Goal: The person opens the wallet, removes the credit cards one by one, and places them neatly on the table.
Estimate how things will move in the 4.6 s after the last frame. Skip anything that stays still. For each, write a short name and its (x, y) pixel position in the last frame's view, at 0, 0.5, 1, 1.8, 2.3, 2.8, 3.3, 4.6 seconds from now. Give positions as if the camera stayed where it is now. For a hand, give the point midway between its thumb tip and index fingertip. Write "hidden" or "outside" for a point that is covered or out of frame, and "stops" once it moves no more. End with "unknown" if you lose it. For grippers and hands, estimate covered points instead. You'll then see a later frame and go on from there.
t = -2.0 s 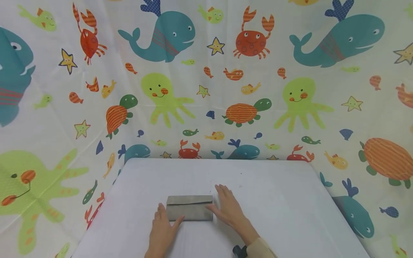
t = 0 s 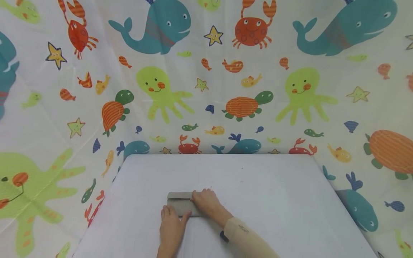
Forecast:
left hand: (175, 211) (175, 210) (177, 208) (176, 208) (177, 209) (176, 209) (176, 209) (166, 193)
right hand: (190, 198) (192, 196) (194, 193) (193, 186) (201, 185) (201, 184) (204, 185) (208, 187)

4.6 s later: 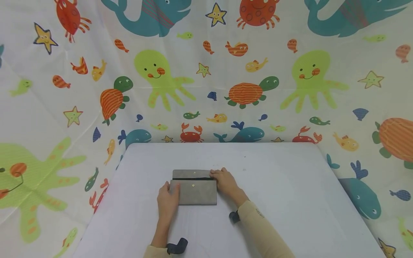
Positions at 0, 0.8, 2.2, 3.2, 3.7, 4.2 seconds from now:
gray wallet: (194, 188) (195, 189) (193, 199) stops
left hand: (167, 183) (165, 190) (167, 214) (177, 224) stops

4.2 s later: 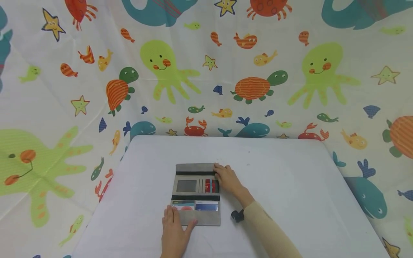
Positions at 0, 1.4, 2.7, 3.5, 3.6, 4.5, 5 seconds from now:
right hand: (210, 172) (205, 204) (206, 210) stops

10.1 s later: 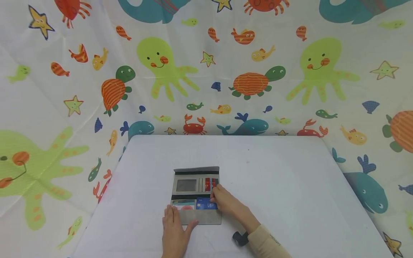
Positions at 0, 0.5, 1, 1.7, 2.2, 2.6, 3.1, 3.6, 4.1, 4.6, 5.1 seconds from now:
gray wallet: (196, 196) (196, 196) (196, 195) (196, 191) (197, 187) (197, 184) stops
blue credit card: (206, 204) (206, 202) (206, 201) (206, 197) (207, 192) (207, 189) (206, 185) (208, 182) (220, 170) (234, 156) (234, 153)
left hand: (181, 216) (181, 216) (182, 217) (182, 211) (183, 205) (183, 202) stops
right hand: (207, 202) (206, 199) (206, 200) (207, 196) (207, 190) (207, 187) (207, 183) (208, 179) (222, 170) (238, 158) (237, 154)

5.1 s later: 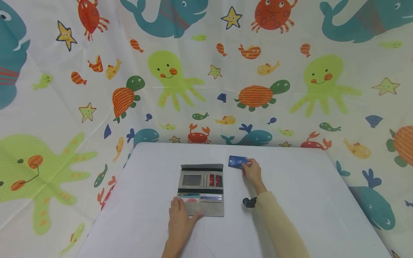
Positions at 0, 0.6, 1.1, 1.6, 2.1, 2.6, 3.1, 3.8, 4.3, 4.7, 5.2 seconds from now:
right hand: (242, 163) (239, 162) (238, 159) (238, 159) (238, 159) (234, 165) (228, 171) (222, 183) (218, 190) (215, 193) (214, 198)

